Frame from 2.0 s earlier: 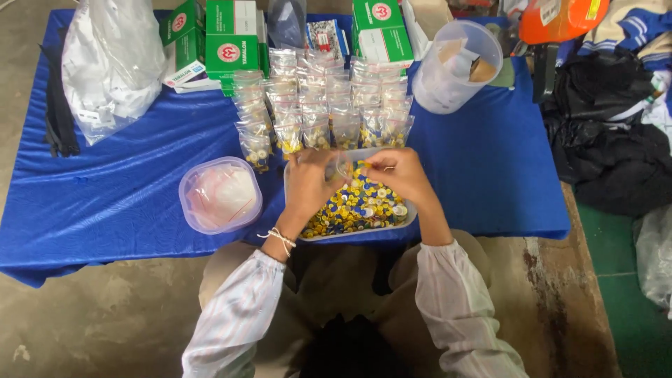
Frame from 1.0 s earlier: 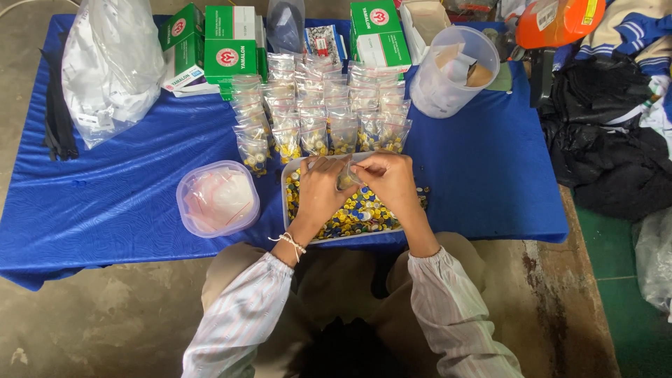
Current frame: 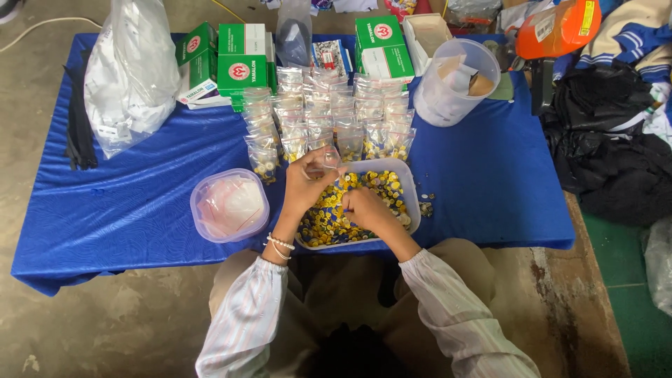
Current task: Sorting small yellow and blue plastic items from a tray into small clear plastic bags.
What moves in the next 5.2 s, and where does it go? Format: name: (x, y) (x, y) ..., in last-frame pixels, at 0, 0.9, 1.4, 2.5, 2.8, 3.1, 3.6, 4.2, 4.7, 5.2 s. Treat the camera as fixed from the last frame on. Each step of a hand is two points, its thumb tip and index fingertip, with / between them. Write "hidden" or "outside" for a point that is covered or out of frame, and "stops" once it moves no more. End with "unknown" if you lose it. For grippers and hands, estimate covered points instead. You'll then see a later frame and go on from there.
small clear zip bag: (324, 162) (350, 177) (346, 177) (350, 168) (355, 173) (348, 163) (337, 164) (333, 168) (342, 174) (342, 172)
left hand: (342, 174)/(329, 148) (357, 188)/(346, 167) (357, 183)/(346, 160) (348, 163)/(363, 160) (366, 185)/(365, 167) (362, 174)/(342, 148) (343, 171)/(338, 141) (341, 175)/(334, 143) (348, 181)/(339, 160) (359, 190)/(348, 154)
right hand: (346, 210)/(351, 213) (362, 169)/(361, 159) (355, 170)/(353, 163) (361, 157)/(355, 157) (360, 155)/(354, 155) (355, 160)/(352, 164) (358, 170)/(356, 168) (353, 195)/(350, 193) (348, 170)/(346, 161) (351, 175)/(350, 169)

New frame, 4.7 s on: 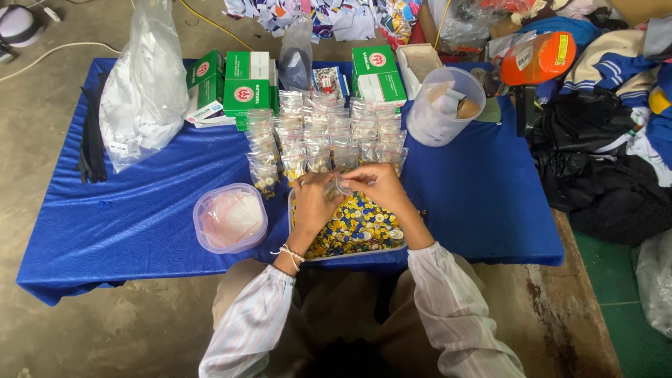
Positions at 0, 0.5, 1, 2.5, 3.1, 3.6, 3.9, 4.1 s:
small clear zip bag: (338, 187) (338, 185) (329, 164) (319, 158) stops
small clear zip bag: hidden hidden hidden hidden (333, 207) (347, 193) (342, 193) (343, 197)
left hand: (344, 194)/(336, 175) (354, 202)/(344, 168) (309, 204)/(302, 189) (239, 216)/(238, 217) (330, 195)/(333, 190) (342, 194)/(340, 191) (354, 202)/(343, 205) (346, 201)/(342, 204)
right hand: (343, 184)/(342, 175) (346, 188)/(345, 182) (342, 160)/(333, 145) (350, 207)/(346, 199) (344, 202)/(338, 197) (353, 191)/(354, 193) (348, 196)/(348, 194) (348, 198)/(344, 193)

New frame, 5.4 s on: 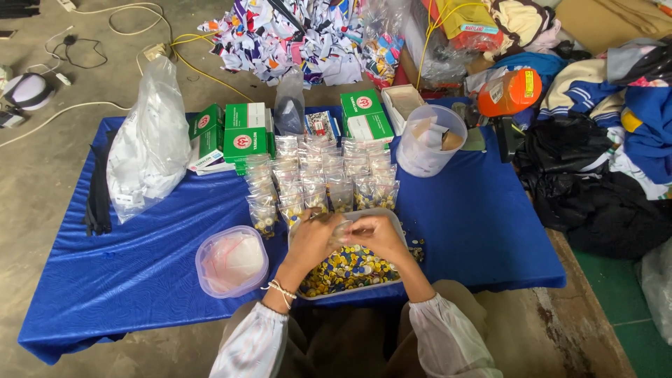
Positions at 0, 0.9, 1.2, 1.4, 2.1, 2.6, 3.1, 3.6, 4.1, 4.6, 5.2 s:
small clear zip bag: (340, 233) (327, 226) (331, 231) (332, 231) (347, 238) (349, 238) (349, 237) (348, 236) (338, 228) (341, 230) (346, 232)
left hand: (337, 244)/(341, 223) (338, 234)/(332, 216) (343, 241)/(332, 224) (340, 241)/(333, 221) (355, 248)/(346, 232) (356, 248)/(346, 226) (357, 246)/(345, 226) (356, 242)/(349, 223) (348, 234)/(337, 222) (351, 239)/(340, 221) (356, 241)/(345, 223)
right hand: (343, 238)/(344, 231) (359, 228)/(365, 235) (348, 267)/(359, 270) (347, 264)/(347, 262) (351, 238)/(351, 232) (351, 233)/(350, 228) (356, 229)/(347, 224) (355, 231)/(352, 225) (375, 266)/(383, 257) (360, 226)/(357, 219) (356, 222)/(353, 216)

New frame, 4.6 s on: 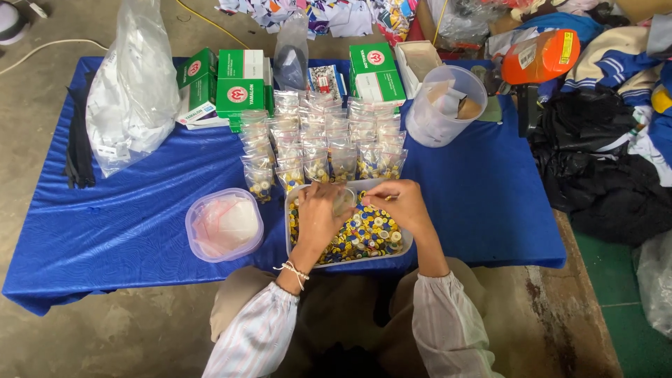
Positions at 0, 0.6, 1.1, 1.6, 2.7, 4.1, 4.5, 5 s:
right hand: (365, 199)/(362, 191) (361, 194)/(358, 187) (364, 194)/(364, 192) (342, 245)/(347, 245) (364, 203)/(360, 193) (345, 245)/(347, 240) (350, 232)/(351, 228) (368, 192)/(368, 184)

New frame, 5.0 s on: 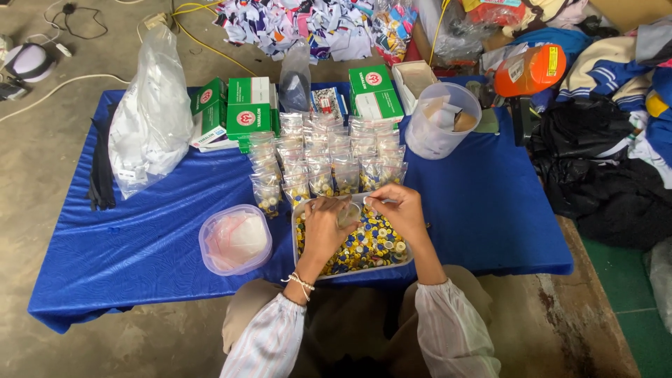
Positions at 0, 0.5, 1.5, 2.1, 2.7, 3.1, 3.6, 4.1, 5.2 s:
small clear zip bag: (349, 213) (350, 212) (335, 205) (347, 210) (348, 211) (335, 206) (339, 206) (342, 209) (348, 212)
left hand: (356, 224)/(350, 201) (357, 222)/(350, 200) (345, 213)/(333, 191) (353, 219)/(347, 198) (356, 221)/(348, 201) (341, 211)/(332, 193) (349, 212)/(337, 193) (350, 215)/(342, 196) (355, 220)/(348, 200)
right hand: (368, 202)/(368, 194) (360, 204)/(359, 197) (352, 234)/(349, 230) (364, 208)/(361, 198) (356, 207)/(355, 200) (358, 227)/(359, 225) (337, 255)/(339, 246) (365, 210)/(362, 203) (359, 208)/(355, 198)

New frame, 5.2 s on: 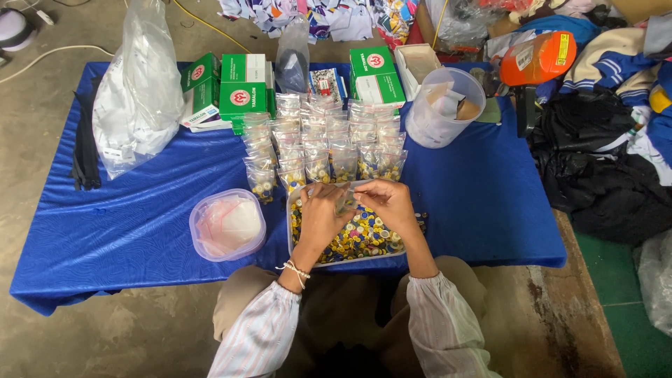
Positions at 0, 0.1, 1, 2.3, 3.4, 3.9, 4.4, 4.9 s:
small clear zip bag: (346, 200) (347, 199) (327, 186) (333, 196) (343, 199) (341, 200) (336, 197) (341, 200)
left hand: (354, 209)/(347, 188) (355, 208)/(347, 186) (339, 188)/(324, 170) (343, 202)/(332, 181) (348, 208)/(341, 186) (345, 208)/(340, 187) (344, 204)/(334, 182) (347, 208)/(340, 191)
right hand: (359, 196)/(354, 186) (359, 194)/(356, 184) (339, 237)/(343, 231) (339, 223)/(341, 219) (351, 194)/(350, 187) (355, 193)/(351, 185) (363, 226)/(367, 224) (361, 199)/(366, 187)

